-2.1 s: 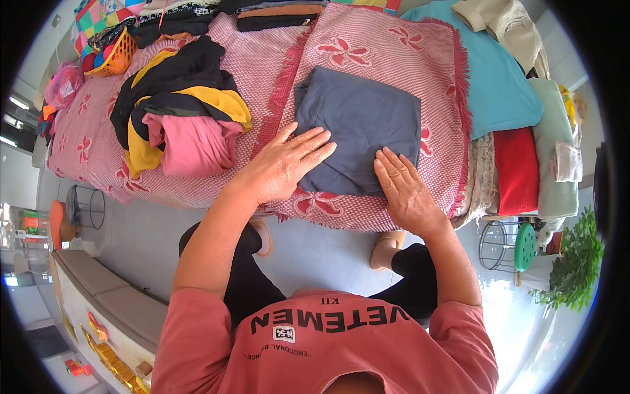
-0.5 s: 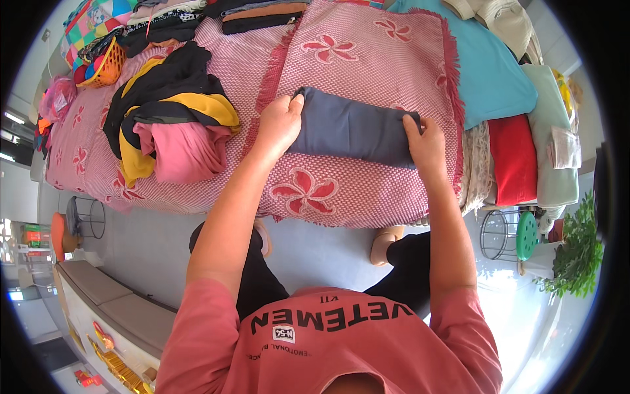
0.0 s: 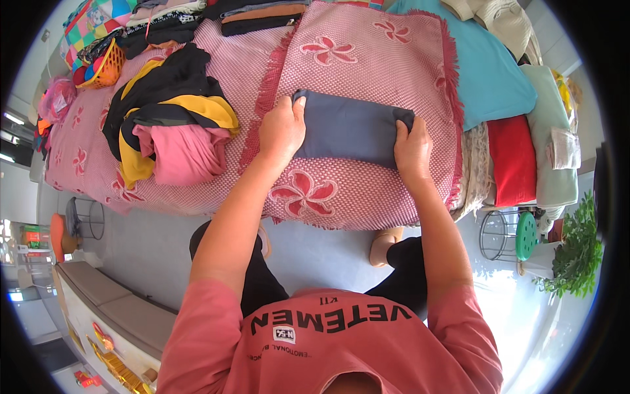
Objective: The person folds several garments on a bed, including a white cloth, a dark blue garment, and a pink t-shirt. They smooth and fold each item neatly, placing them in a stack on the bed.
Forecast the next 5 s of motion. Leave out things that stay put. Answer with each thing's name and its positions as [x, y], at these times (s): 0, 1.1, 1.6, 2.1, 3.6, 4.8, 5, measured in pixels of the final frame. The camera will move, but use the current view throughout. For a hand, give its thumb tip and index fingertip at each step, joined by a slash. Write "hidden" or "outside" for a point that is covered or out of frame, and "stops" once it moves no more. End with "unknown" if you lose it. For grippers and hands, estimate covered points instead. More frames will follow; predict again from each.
left hand: [303, 98]/[290, 111] [335, 126]/[326, 98] [308, 112]/[298, 88] [290, 153]/[318, 118] [310, 100]/[304, 95] [319, 127]/[299, 97] [317, 123]/[298, 95]
right hand: [401, 122]/[411, 123] [346, 126]/[364, 99] [406, 125]/[415, 109] [413, 164]/[403, 130] [401, 124]/[416, 112] [409, 141]/[421, 123] [423, 130]/[425, 129]

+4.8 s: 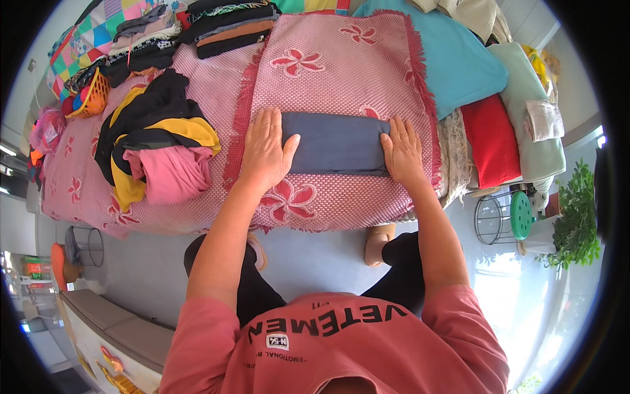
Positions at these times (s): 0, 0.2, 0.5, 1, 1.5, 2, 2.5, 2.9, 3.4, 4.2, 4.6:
dark blue garment: [332, 144] [332, 144] [332, 144] [332, 144] [332, 144] [332, 144] [332, 144] [325, 142] [326, 143] [250, 97] [160, 92]
left hand: [294, 135]/[274, 109] [291, 132]/[272, 107] [332, 141]/[324, 112] [334, 148]/[326, 115] [329, 147]/[326, 116] [306, 137]/[293, 109] [278, 133]/[258, 111] [242, 117]/[228, 108] [229, 113]/[217, 105] [225, 107]/[230, 108] [214, 112]/[213, 85]
right hand: [384, 138]/[394, 119] [397, 125]/[399, 124] [390, 112]/[390, 125] [396, 119]/[400, 131] [327, 125]/[347, 103] [355, 131]/[371, 110] [371, 128]/[383, 112] [342, 129]/[347, 107] [330, 139]/[325, 119] [297, 93]/[278, 75] [209, 65]/[214, 49]

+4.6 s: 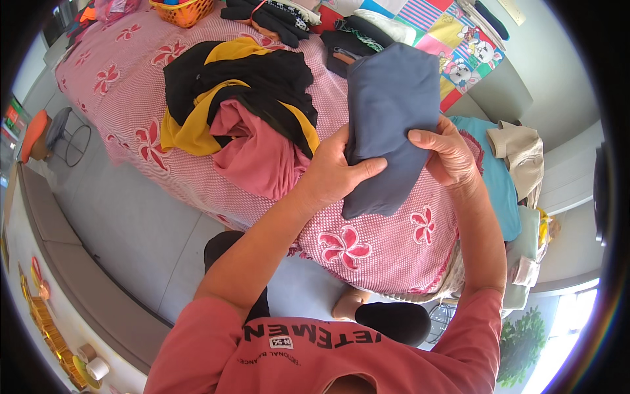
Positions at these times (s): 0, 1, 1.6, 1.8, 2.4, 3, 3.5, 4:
dark blue garment: [391, 123] [368, 12] [385, 13] [394, 3] [395, 24] [374, 19] stops
yellow and black garment: [224, 91] [224, 91] [224, 91] [224, 91] [224, 91] [224, 91] [224, 91] [236, 118]
left hand: [387, 164]/[382, 132] [334, 138]/[304, 110] [362, 178]/[351, 135] [364, 178]/[354, 137] [373, 189]/[372, 150] [369, 198]/[377, 172] [328, 144]/[325, 133] [264, 106]/[265, 118]
right hand: [415, 130]/[400, 103] [399, 10]/[393, 8] [403, 16]/[401, 14] [410, 13]/[410, 11] [417, 30]/[421, 37] [389, 41]/[399, 40] [287, 109]/[292, 100] [313, 98]/[317, 96]

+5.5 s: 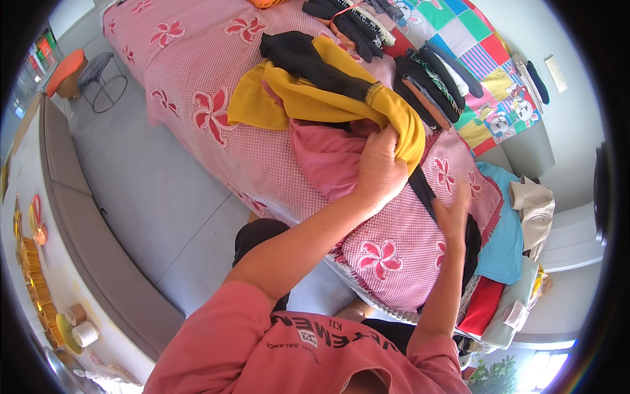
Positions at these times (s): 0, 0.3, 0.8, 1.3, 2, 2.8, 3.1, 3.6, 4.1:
pink t-shirt: [330, 158] [330, 158] [330, 158] [324, 129] [431, 105] [447, 282] [426, 288] [416, 308] [423, 325]
black tights: [465, 231] [464, 240] [445, 253] [445, 253] [445, 253] [445, 253] [445, 253] [445, 253] [471, 283]
yellow and black garment: [325, 94] [323, 96] [321, 97] [354, 78] [281, 87] [361, 104] [364, 87] [454, 222] [454, 222]
left hand: [396, 153]/[403, 127] [402, 156]/[413, 137] [407, 175]/[416, 155] [367, 174]/[376, 132] [416, 125]/[398, 95] [369, 146]/[369, 142] [348, 66]/[327, 53] [429, 243]/[460, 212] [441, 256]/[456, 252]
right hand: [447, 200]/[463, 178] [444, 189]/[446, 176] [406, 145]/[419, 105] [446, 74]/[447, 73] [511, 129]/[511, 117] [469, 281]/[474, 267] [437, 304]/[434, 286] [413, 334]/[408, 319] [427, 341]/[423, 325]

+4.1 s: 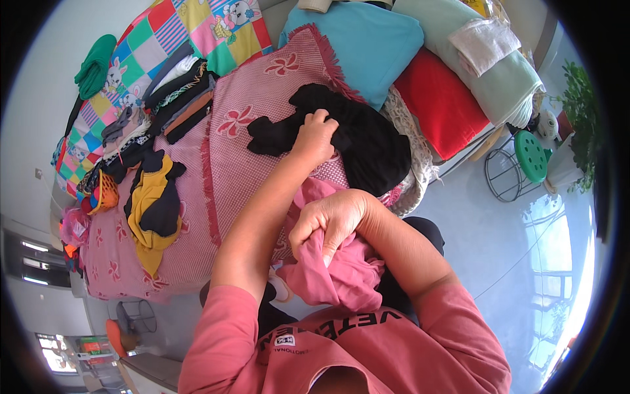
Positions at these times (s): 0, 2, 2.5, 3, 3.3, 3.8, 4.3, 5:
pink t-shirt: [330, 251] [231, 192] [296, 166] [285, 168] [286, 169] [269, 178] [245, 215] [252, 223]
black tights: [354, 133] [150, 181] stops
left hand: [332, 144]/[336, 122] [136, 166]/[147, 148] [272, 195]/[240, 174] [177, 190]/[183, 187] [163, 202]/[164, 196] [262, 210]/[247, 182] [194, 239]/[199, 228] [257, 173]/[225, 160]
right hand: [327, 275]/[307, 264] [304, 143]/[297, 127] [340, 97]/[342, 99] [400, 99]/[389, 80] [393, 100]/[398, 77] [343, 162]/[320, 148] [291, 186]/[294, 161] [283, 210]/[284, 193]

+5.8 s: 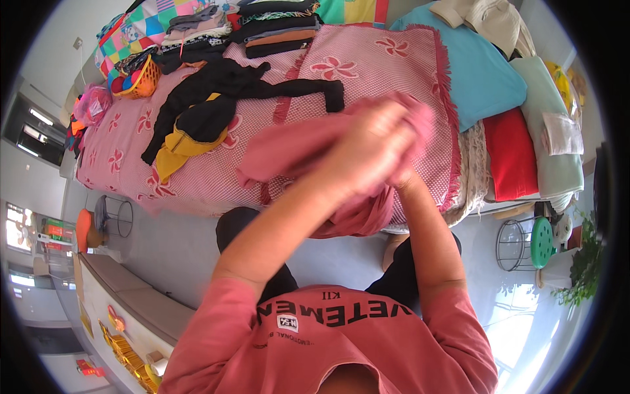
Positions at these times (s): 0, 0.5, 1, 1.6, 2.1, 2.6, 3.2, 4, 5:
pink t-shirt: [340, 158] [421, 182] [364, 107] [379, 143] [371, 139] [362, 129] [322, 29] [284, 52] [340, 128]
left hand: [410, 125]/[414, 129] [493, 287]/[490, 285] outside [377, 158]/[377, 112] [345, 84]/[357, 77] [309, 37]/outside unknown
right hand: [370, 134]/[351, 128] [445, 126]/[425, 107] [447, 108]/[432, 91] [452, 88]/[416, 75] [484, 94]/[466, 68] [355, 188]/[349, 160] unknown

